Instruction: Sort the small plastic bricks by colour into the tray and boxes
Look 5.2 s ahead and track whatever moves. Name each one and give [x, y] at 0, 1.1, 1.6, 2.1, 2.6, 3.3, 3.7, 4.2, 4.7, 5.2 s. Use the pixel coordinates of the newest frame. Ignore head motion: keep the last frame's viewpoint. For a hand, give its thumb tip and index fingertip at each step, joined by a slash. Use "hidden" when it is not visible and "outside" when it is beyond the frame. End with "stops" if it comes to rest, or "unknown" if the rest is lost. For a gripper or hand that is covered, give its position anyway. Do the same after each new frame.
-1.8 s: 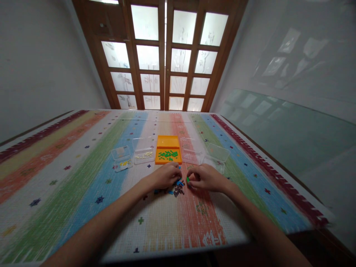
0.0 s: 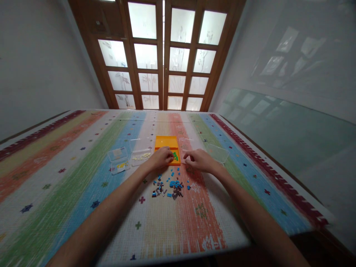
clear plastic box with hinged lid: [187, 149] [187, 149] [187, 149] [187, 149] [187, 149] [187, 152] [185, 154] [171, 157] [168, 157] [162, 157]
left hand: [172, 158]/[172, 162] [158, 162]/[158, 165] [158, 160]/[157, 164] [159, 160]/[157, 163] [158, 160]/[157, 163] [157, 162]/[158, 161] [160, 164]/[162, 156] [167, 170]/[162, 147] [166, 168]/[161, 142] [162, 169]/[155, 145]
right hand: [186, 161]/[184, 161] [181, 161]/[180, 162] [191, 161]/[188, 158] [194, 164]/[194, 165] [196, 165]/[195, 166] [196, 163]/[193, 163] [191, 161]/[188, 161] [180, 170]/[174, 169] [181, 171]/[172, 166] [183, 168]/[175, 165]

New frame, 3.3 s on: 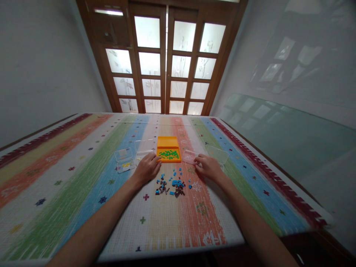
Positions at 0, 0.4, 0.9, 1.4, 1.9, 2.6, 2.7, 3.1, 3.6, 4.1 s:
clear plastic box with hinged lid: [189, 152] [187, 153] [174, 154] [172, 153] [167, 156] [163, 154] [164, 153] [167, 156] [167, 157] [163, 157]
small blue brick: [181, 174] [181, 174] [181, 174] [181, 174] [181, 174] [181, 174] [182, 173] [175, 162] hidden hidden
left hand: [160, 162]/[161, 162] [163, 164]/[165, 156] [170, 169]/[165, 148] [169, 168]/[164, 143] [165, 169]/[159, 146] [163, 166]/[153, 144] [164, 166]/[154, 145] [166, 171]/[159, 148] [167, 174]/[161, 149] [165, 171]/[160, 150]
right hand: [197, 165]/[195, 164] [193, 161]/[189, 162] [182, 170]/[177, 169] [183, 170]/[174, 165] [185, 168]/[177, 165] [184, 171]/[183, 173] [184, 170]/[183, 173] [178, 162]/[176, 163] [179, 161]/[176, 162] [181, 176]/[181, 177]

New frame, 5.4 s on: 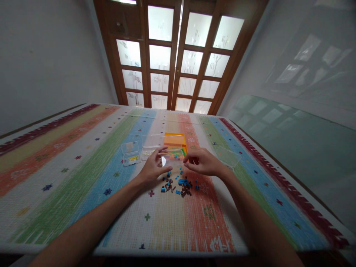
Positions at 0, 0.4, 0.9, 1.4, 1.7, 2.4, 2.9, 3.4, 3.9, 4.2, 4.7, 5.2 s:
right hand: [187, 165]/[184, 166] [186, 173]/[182, 173] [185, 172]/[181, 173] [185, 172]/[180, 173] [185, 176]/[180, 177] [174, 159]/[170, 159] [178, 172]/[176, 173] [181, 178]/[177, 178] [182, 179]/[178, 180] [185, 173]/[182, 173] [183, 174]/[181, 173] [178, 162]/[176, 161]

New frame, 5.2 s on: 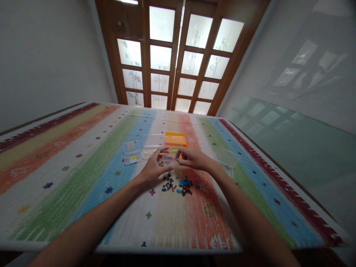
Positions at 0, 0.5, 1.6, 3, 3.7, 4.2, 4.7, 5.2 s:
right hand: [179, 161]/[177, 160] [177, 160]/[174, 160] [180, 178]/[175, 178] [178, 166]/[173, 167] [176, 172]/[173, 173] [184, 175]/[178, 175] [180, 174]/[176, 174] [184, 172]/[183, 172]

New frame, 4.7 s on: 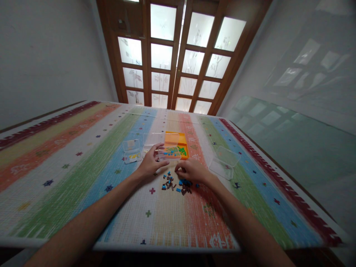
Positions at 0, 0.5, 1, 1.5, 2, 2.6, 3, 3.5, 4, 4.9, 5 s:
left hand: [169, 163]/[165, 146] [169, 163]/[165, 146] [169, 162]/[165, 146] [170, 163]/[165, 146] [169, 163]/[165, 146] [171, 165]/[167, 148] [174, 169]/[172, 151] [174, 169]/[171, 151] [173, 166]/[169, 149] [171, 163]/[165, 146] [171, 164]/[166, 147]
right hand: [179, 173]/[175, 173] [184, 171]/[182, 171] [186, 173]/[184, 173] [184, 174]/[182, 174] [182, 173]/[180, 172] [181, 164]/[179, 162] [171, 163]/[169, 162] [172, 161]/[168, 161] [175, 162]/[171, 162] [176, 173]/[172, 175] [176, 169]/[172, 171]

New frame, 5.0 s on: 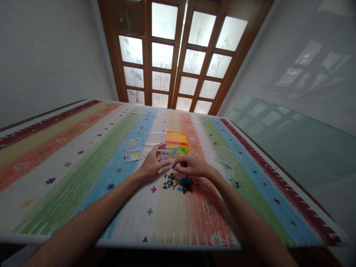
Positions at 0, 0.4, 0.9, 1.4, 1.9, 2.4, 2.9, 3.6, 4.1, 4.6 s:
right hand: [177, 168]/[173, 170] [174, 159]/[169, 160] [174, 161]/[171, 162] [169, 175]/[167, 178] [169, 174]/[168, 175] [172, 160]/[171, 160] [173, 161]/[169, 161] [176, 170]/[172, 171] [180, 175]/[175, 176] [179, 176]/[175, 176]

